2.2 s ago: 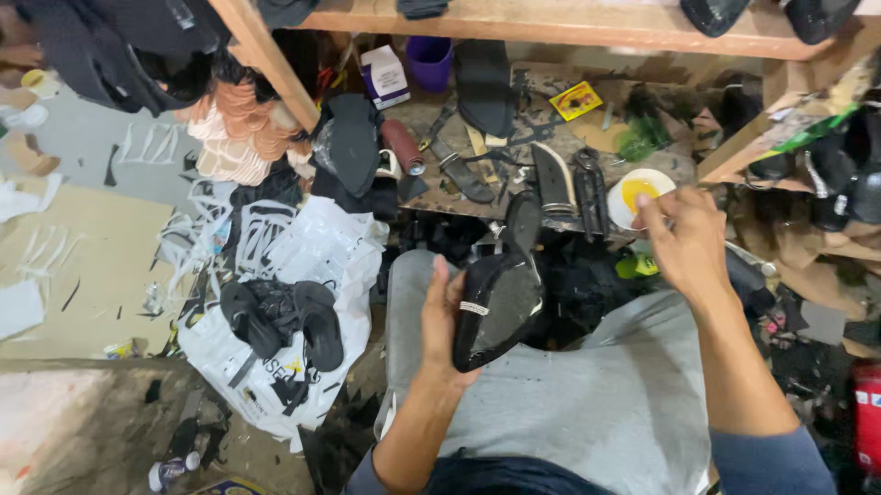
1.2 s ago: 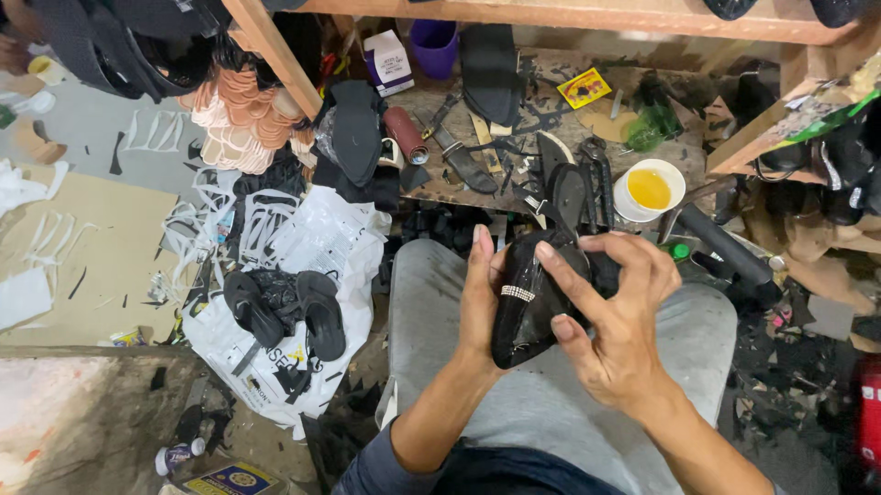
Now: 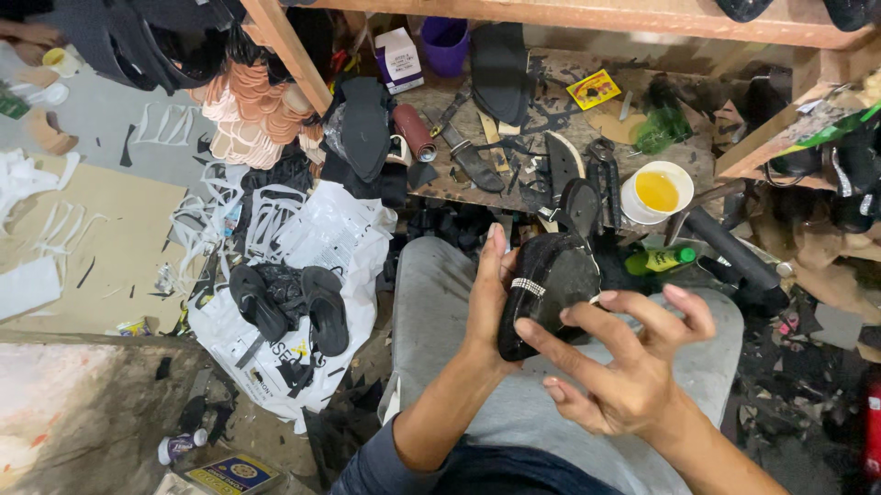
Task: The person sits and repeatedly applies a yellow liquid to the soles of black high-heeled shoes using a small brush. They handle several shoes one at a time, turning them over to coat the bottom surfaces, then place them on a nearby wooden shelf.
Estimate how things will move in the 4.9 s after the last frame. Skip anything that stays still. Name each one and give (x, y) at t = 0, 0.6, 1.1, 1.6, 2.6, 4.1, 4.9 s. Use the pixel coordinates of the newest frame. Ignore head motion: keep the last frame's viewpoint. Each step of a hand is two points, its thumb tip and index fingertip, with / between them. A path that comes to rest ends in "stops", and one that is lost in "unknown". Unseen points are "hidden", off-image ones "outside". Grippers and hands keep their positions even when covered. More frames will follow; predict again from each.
black pointed sandal with rhinestone strap: (551, 282) (553, 288) (553, 289) (552, 288) (548, 298) (567, 282) (570, 289)
left hand: (492, 230)/(556, 247) (495, 234)/(560, 253) (497, 235)/(564, 251) (489, 231)/(555, 251) (495, 348)/(532, 265) (537, 321)/(549, 253) (537, 324)/(551, 266)
right hand: (545, 370)/(534, 322) (559, 339)/(544, 300) (571, 324)/(554, 288) (637, 312)/(656, 244) (639, 208)/(659, 188) (654, 337)/(576, 289) (643, 342)/(577, 300)

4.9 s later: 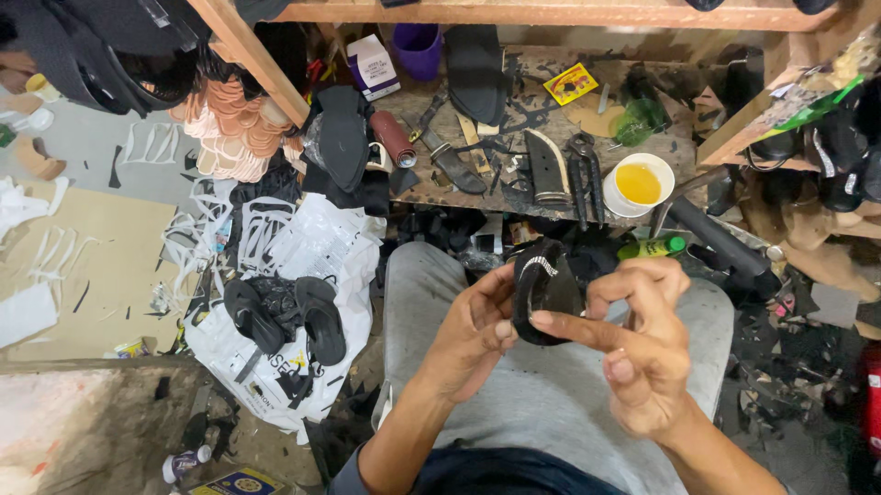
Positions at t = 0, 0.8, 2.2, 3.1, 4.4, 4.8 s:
black pointed sandal with rhinestone strap: (546, 292) (547, 297) (554, 312) (534, 265) (545, 316) (553, 323)
left hand: (512, 330)/(529, 268) (509, 320)/(534, 280) (502, 299)/(543, 299) (514, 289)/(515, 290) (513, 329)/(522, 320) (522, 337)/(525, 332)
right hand: (611, 346)/(549, 304) (591, 358)/(549, 311) (603, 329)/(586, 276) (601, 300)/(635, 194) (706, 303)/(621, 247) (655, 336)/(588, 252)

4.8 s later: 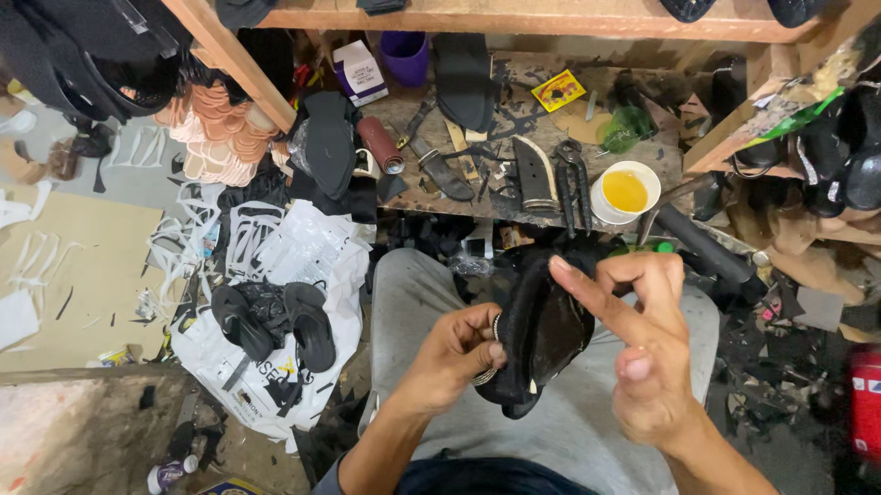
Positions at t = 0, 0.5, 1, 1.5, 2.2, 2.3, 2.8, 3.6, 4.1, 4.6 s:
black pointed sandal with rhinestone strap: (537, 334) (530, 342) (529, 354) (528, 356) (525, 358) (524, 358) (531, 351) (519, 349) (511, 370) (521, 358)
left hand: (506, 349)/(510, 343) (501, 348)/(509, 342) (504, 351)/(513, 344) (502, 350)/(521, 342) (499, 354)/(510, 348) (501, 356)/(511, 351) (494, 358)/(511, 346) (483, 356)/(507, 337) (476, 363)/(505, 347) (484, 356)/(512, 335)
right hand: (631, 353)/(568, 265) (554, 346)/(550, 273) (560, 339)/(557, 271) (564, 347)/(555, 290) (563, 358)/(548, 307) (574, 344)/(553, 299) (600, 387)/(578, 325) (608, 360)/(637, 251) (673, 340)/(680, 208) (642, 446)/(767, 321)

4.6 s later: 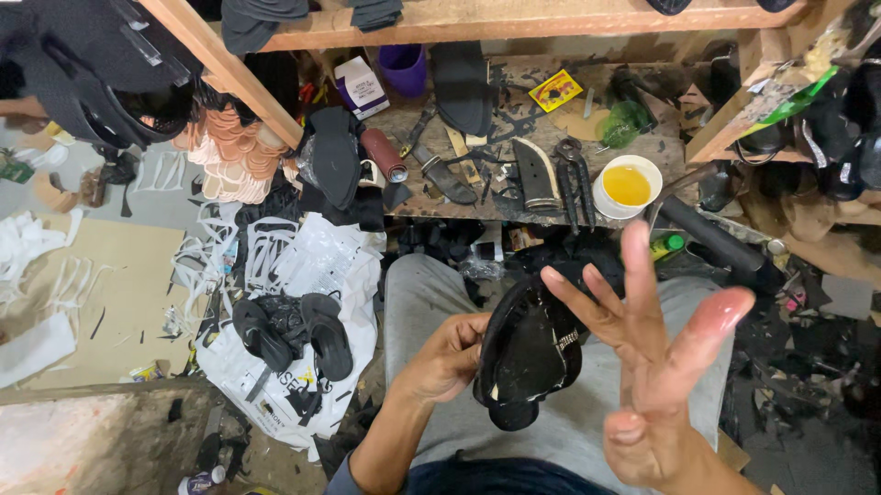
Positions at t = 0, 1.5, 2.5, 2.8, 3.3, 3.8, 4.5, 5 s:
black pointed sandal with rhinestone strap: (527, 355) (495, 328) (521, 338) (526, 348) (524, 357) (520, 359) (513, 329) (485, 306)
left hand: (490, 354)/(518, 333) (458, 335)/(485, 315) (488, 327)/(512, 306) (504, 347)/(525, 313) (497, 361)/(516, 333) (494, 359)/(515, 332) (501, 364)/(506, 315) (488, 367)/(476, 341)
right hand: (635, 429)/(755, 300) (651, 194)/(672, 156) (633, 274)/(579, 238) (565, 337)/(529, 252) (566, 350)/(538, 273) (562, 372)/(529, 299) (638, 304)/(593, 274) (607, 199)/(626, 187)

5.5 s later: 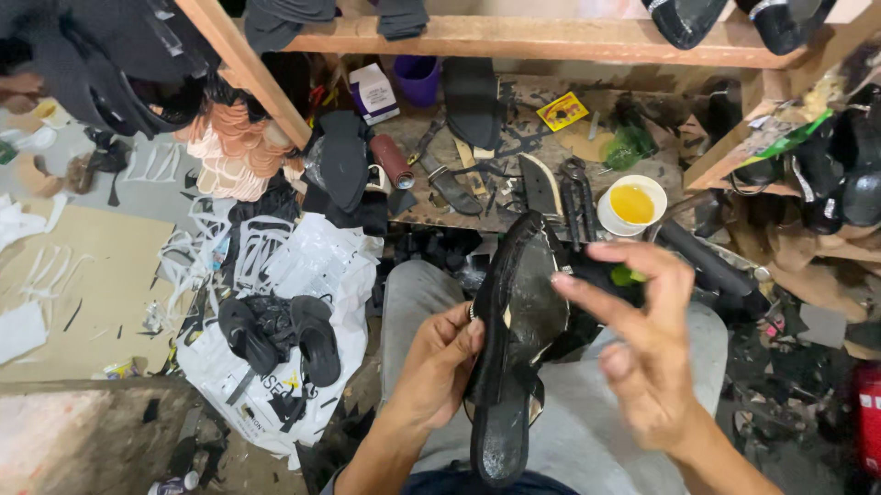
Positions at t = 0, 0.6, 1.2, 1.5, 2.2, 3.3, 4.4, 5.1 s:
black pointed sandal with rhinestone strap: (513, 344) (518, 362) (510, 366) (515, 373) (511, 375) (507, 363) (508, 376) (545, 360)
left hand: (481, 325)/(496, 320) (489, 342)/(496, 343) (485, 335)/(504, 330) (486, 329)/(505, 332) (485, 321)/(509, 324) (476, 306)/(499, 319) (484, 322)/(504, 326) (487, 351)/(541, 346)
right hand: (620, 341)/(576, 280) (562, 347)/(543, 262) (557, 396)/(527, 308) (561, 387)/(529, 308) (556, 386)/(525, 316) (529, 408)/(500, 363) (555, 348)/(531, 309) (602, 292)/(635, 214)

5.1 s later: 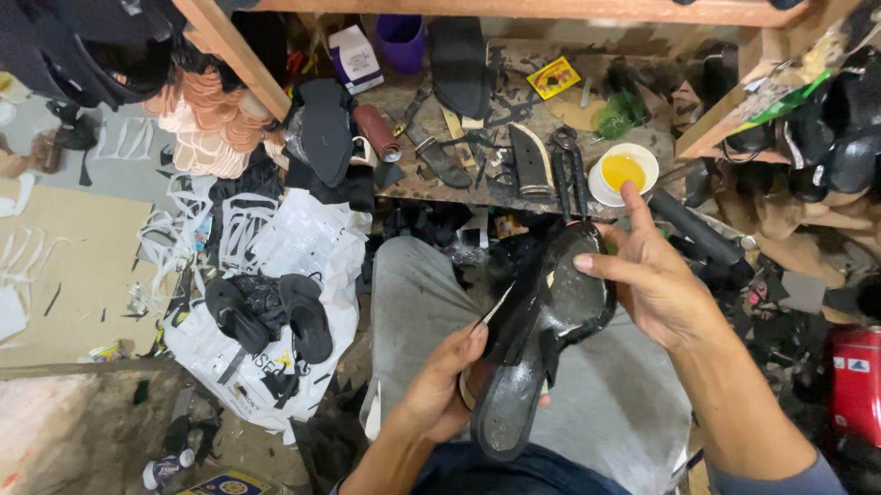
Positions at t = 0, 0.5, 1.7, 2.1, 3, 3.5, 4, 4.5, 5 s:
black pointed sandal with rhinestone strap: (537, 330) (500, 309) (530, 259) (523, 257) (527, 256) (512, 255) (486, 271) (538, 242) (543, 245)
left hand: (479, 323)/(532, 317) (457, 310)/(493, 298) (474, 251)/(511, 241) (470, 252)/(507, 242) (469, 248)/(508, 243) (462, 251)/(491, 239) (449, 273)/(470, 258) (488, 238)/(508, 227) (493, 237)/(515, 235)
right hand: (593, 261)/(627, 181) (606, 198)/(622, 173) (527, 335)/(524, 254) (531, 329)/(520, 257) (518, 368)/(505, 299) (571, 306)/(551, 271) (608, 176)/(625, 178) (538, 342)/(523, 275) (526, 335)/(522, 268)

